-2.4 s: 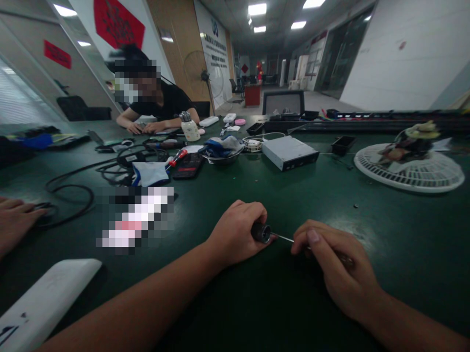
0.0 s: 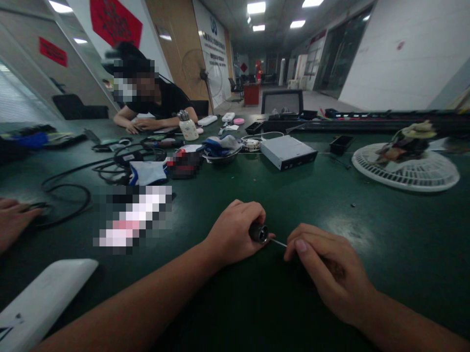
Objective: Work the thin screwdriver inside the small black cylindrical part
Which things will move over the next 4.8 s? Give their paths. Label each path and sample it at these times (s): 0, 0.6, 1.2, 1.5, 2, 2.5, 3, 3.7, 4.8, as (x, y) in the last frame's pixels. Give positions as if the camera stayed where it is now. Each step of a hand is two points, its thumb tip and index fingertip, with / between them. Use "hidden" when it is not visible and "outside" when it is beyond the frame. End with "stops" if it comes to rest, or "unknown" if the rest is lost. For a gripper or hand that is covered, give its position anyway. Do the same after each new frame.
thin screwdriver with amber handle: (294, 249) (293, 255) (293, 246) (294, 247) (293, 245) (291, 255) (293, 256) (299, 252) (304, 223)
right hand: (296, 245)/(289, 266) (293, 253)/(289, 273) (294, 247)/(285, 263) (296, 245)/(291, 267) (297, 246)/(288, 262) (294, 254)/(290, 275) (294, 252)/(292, 274) (301, 247)/(297, 271) (305, 237)/(294, 234)

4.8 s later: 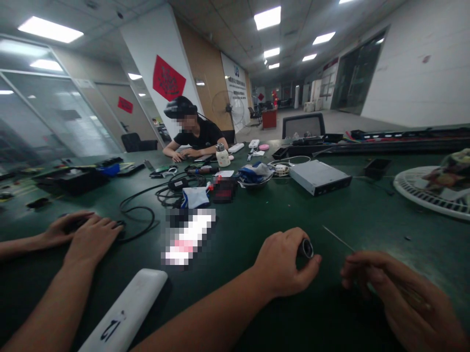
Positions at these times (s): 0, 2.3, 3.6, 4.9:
thin screwdriver with amber handle: (357, 253) hidden (341, 268) (340, 265)
left hand: (321, 262)/(310, 250) (308, 257)/(305, 264) (302, 263)/(302, 257) (303, 265)/(303, 259)

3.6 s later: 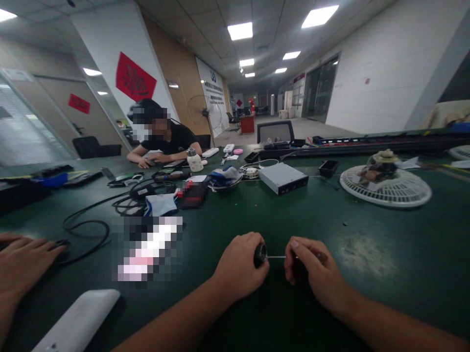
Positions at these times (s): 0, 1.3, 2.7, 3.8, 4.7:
right hand: (287, 240)/(288, 266) (288, 240)/(291, 268) (289, 238)/(288, 263) (288, 241)/(288, 268) (283, 249)/(283, 275)

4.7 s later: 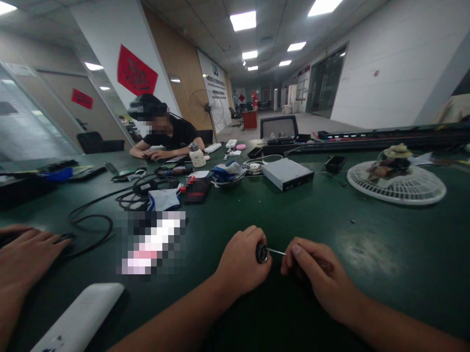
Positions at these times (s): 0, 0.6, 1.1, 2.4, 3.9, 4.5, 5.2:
thin screwdriver with amber handle: (291, 255) (290, 265) (291, 269) (291, 265) (293, 261) stops
right hand: (289, 247)/(289, 274) (288, 259)/(285, 283) (290, 259)/(290, 286) (290, 254)/(293, 284) (292, 249)/(295, 279) (293, 251)/(296, 282) (295, 252)/(295, 281)

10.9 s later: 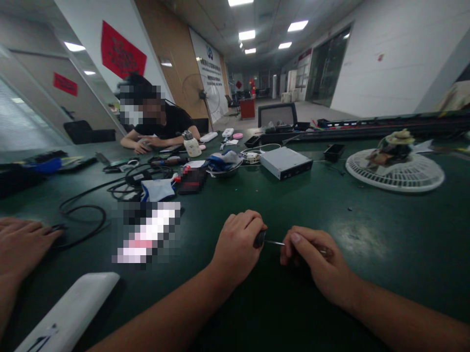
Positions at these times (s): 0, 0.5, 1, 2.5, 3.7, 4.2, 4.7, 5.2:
thin screwdriver with amber handle: (289, 245) (293, 229) (284, 234) (298, 224) (289, 234) (290, 239) (291, 239) (291, 234)
small black cylindrical part: (258, 239) (257, 237) (255, 229) (264, 238) (258, 232) stops
small round metal insert: hidden (282, 246) hidden (276, 235) hidden hidden hidden hidden
left hand: (256, 236)/(265, 232) (255, 236)/(267, 223) (256, 231)/(258, 220) (272, 246)/(275, 235) (260, 238)/(262, 224) (260, 238)/(262, 228) stops
right hand: (288, 234)/(286, 260) (294, 225)/(291, 245) (285, 252)/(278, 252) (281, 236)/(291, 237) (294, 222)/(284, 242) (293, 226)/(287, 249) (292, 225)/(289, 250) (292, 223)/(287, 245)

